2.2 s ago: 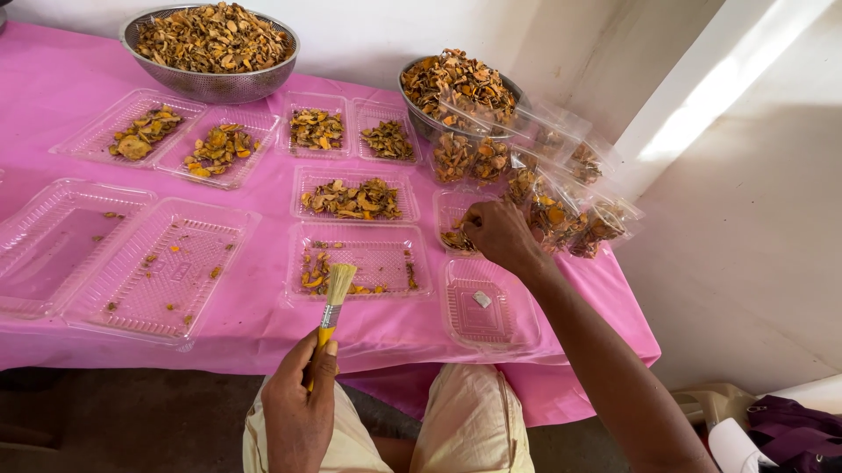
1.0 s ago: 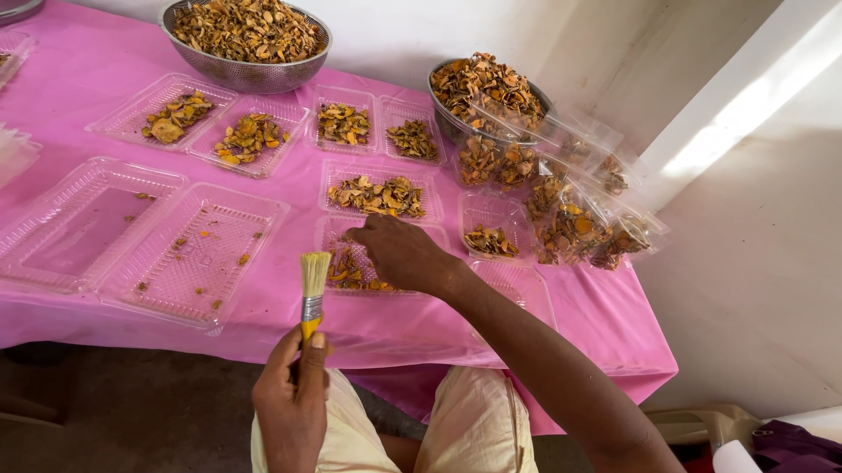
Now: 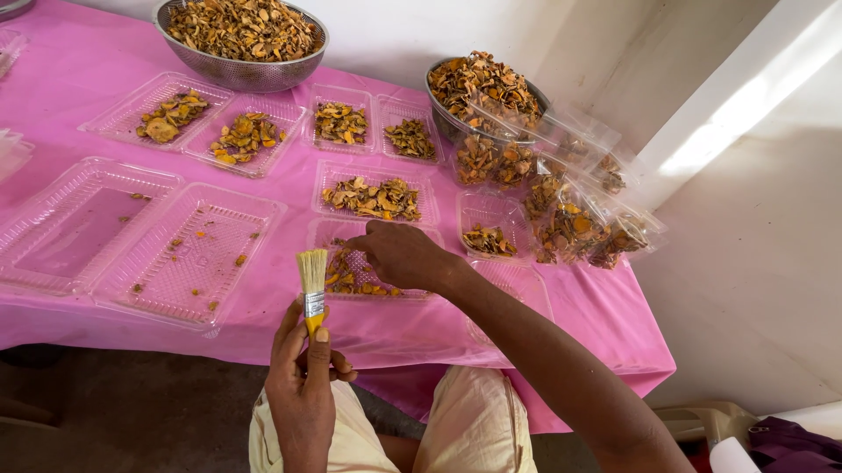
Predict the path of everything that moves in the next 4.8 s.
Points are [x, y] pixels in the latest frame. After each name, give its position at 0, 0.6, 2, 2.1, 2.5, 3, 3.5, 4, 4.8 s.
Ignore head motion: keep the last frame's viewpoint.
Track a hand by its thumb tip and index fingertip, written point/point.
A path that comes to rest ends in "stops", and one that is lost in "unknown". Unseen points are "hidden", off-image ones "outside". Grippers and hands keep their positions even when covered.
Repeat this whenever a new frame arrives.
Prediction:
left hand: [318, 333]/[322, 310] [316, 331]/[317, 307] [313, 332]/[301, 299] [315, 332]/[300, 298] [321, 327]/[313, 297] [323, 326]/[324, 301] [322, 326]/[315, 296] [324, 325]/[326, 303] [323, 326]/[317, 298]
right hand: [368, 254]/[342, 245] [366, 250]/[334, 241] [349, 267]/[324, 251] [347, 270]/[319, 250] [353, 287]/[344, 293] [380, 256]/[345, 252] [378, 269]/[333, 263] [387, 271]/[352, 269] [371, 280]/[332, 281]

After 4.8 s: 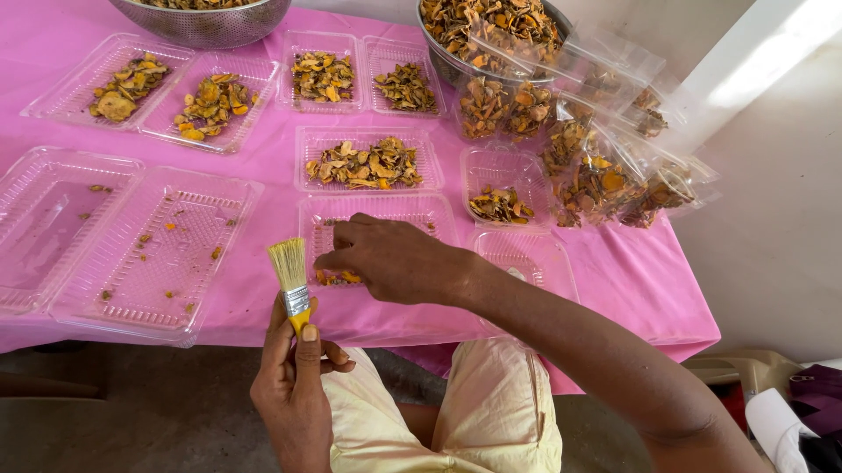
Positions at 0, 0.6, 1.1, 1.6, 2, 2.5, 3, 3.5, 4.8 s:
left hand: [306, 329]/[301, 294] [304, 330]/[302, 295] [297, 334]/[299, 300] [300, 337]/[299, 301] [306, 337]/[301, 299] [311, 338]/[312, 303] stops
right hand: [363, 265]/[320, 269] [376, 268]/[355, 244] [393, 250]/[396, 259] [451, 225]/[434, 224] [448, 236]/[443, 231] [435, 228]/[443, 243] [436, 228]/[449, 243] [447, 248]/[450, 237] [407, 218]/[400, 223]

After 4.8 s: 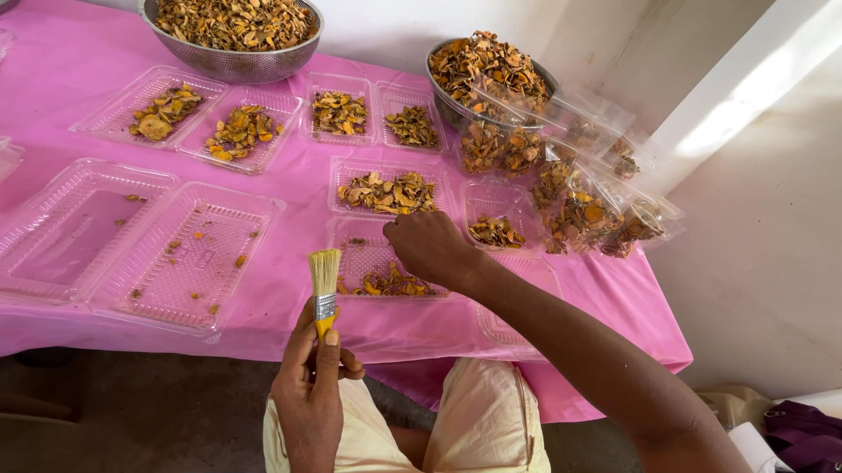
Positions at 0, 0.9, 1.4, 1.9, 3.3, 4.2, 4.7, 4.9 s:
yellow-handled paintbrush: [324, 307] [334, 298] [343, 297] [355, 302] [380, 309] [389, 311] [367, 309] [364, 308]
small dried turmeric slice: hidden hidden hidden hidden [402, 254] [424, 265] hidden hidden
left hand: [329, 335]/[331, 306] [346, 324]/[348, 301] [356, 323]/[355, 297] [368, 327]/[372, 307] [385, 338]/[395, 339] [390, 343]/[386, 323] [369, 341]/[366, 321] [368, 341]/[363, 320]

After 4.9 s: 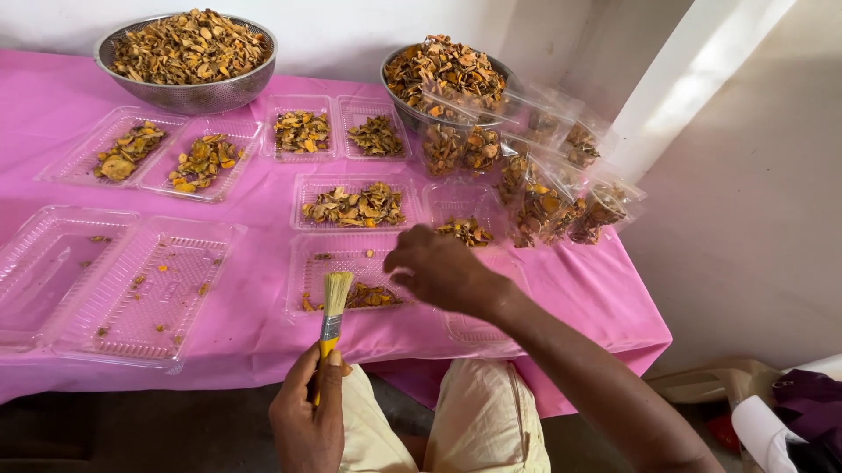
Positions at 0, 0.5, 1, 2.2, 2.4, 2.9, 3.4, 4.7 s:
yellow-handled paintbrush: [330, 327] [334, 327] [341, 325] [330, 326] [326, 327] [348, 329] [342, 326] [315, 329]
small dried turmeric slice: hidden [386, 280] [370, 272] hidden hidden hidden hidden hidden
left hand: [335, 360]/[332, 339] [338, 360]/[339, 342] [348, 356]/[349, 342] [333, 358]/[332, 339] [330, 358]/[329, 340] [348, 359]/[349, 340] [346, 358]/[347, 341] [319, 360]/[319, 342]
right hand: [396, 273]/[390, 269] [391, 274]/[391, 282] [384, 276]/[386, 280] [390, 288]/[382, 280] [383, 288]/[382, 286] [378, 282]/[374, 283] [389, 275]/[388, 280] [375, 287]/[364, 275]

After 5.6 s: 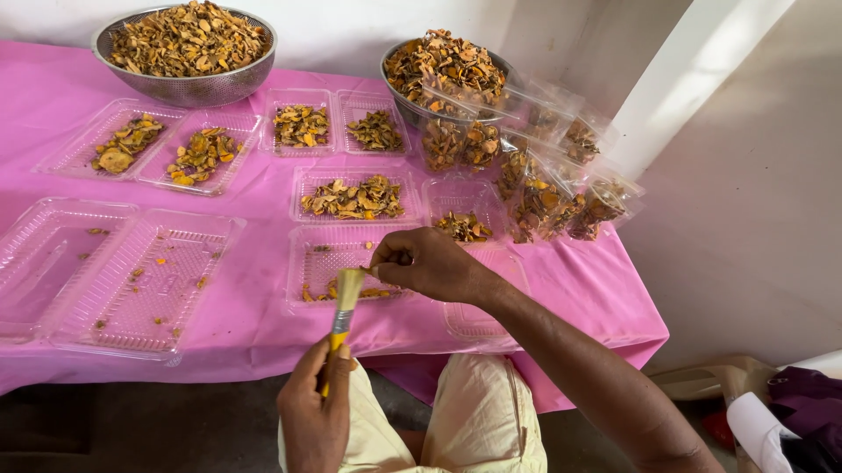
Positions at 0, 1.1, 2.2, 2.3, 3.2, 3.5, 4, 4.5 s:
yellow-handled paintbrush: [342, 322] [326, 321] [325, 323] [323, 323] [334, 325] [338, 325] [334, 326] [332, 329]
small dried turmeric slice: [367, 271] [470, 221] hidden hidden hidden hidden hidden hidden
left hand: [342, 352]/[342, 334] [329, 352]/[333, 336] [328, 354]/[331, 345] [327, 355]/[330, 346] [337, 357]/[339, 343] [340, 357]/[342, 343] [337, 357]/[338, 343] [335, 361]/[336, 347]
right hand: [377, 271]/[375, 274] [469, 216]/[474, 216] [476, 459]/[475, 457] [468, 465]/[464, 462] [457, 461]/[452, 461] stops

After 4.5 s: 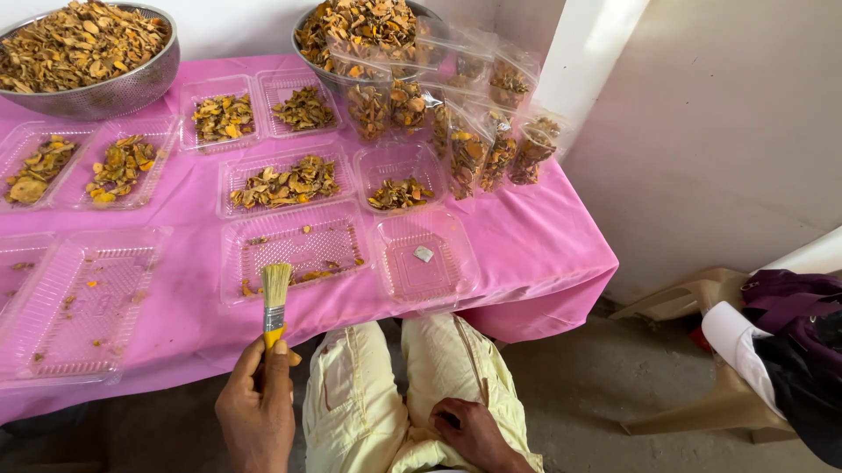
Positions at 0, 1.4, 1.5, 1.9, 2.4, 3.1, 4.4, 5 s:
yellow-handled paintbrush: [274, 318] [255, 320] [254, 320] [250, 319] [247, 320] [248, 323] [288, 314] [297, 314]
left hand: [280, 348]/[283, 334] [266, 349]/[264, 331] [265, 349]/[265, 332] [261, 348]/[263, 330] [258, 347]/[259, 331] [260, 351]/[259, 329] [291, 343]/[290, 325] [299, 344]/[301, 324]
right hand: [435, 419]/[433, 421] [439, 413]/[439, 411] [439, 414]/[439, 412] [439, 413]/[439, 411] [438, 414]/[437, 412] [333, 228]/[348, 237] [297, 243]/[297, 246] [315, 241]/[312, 242]

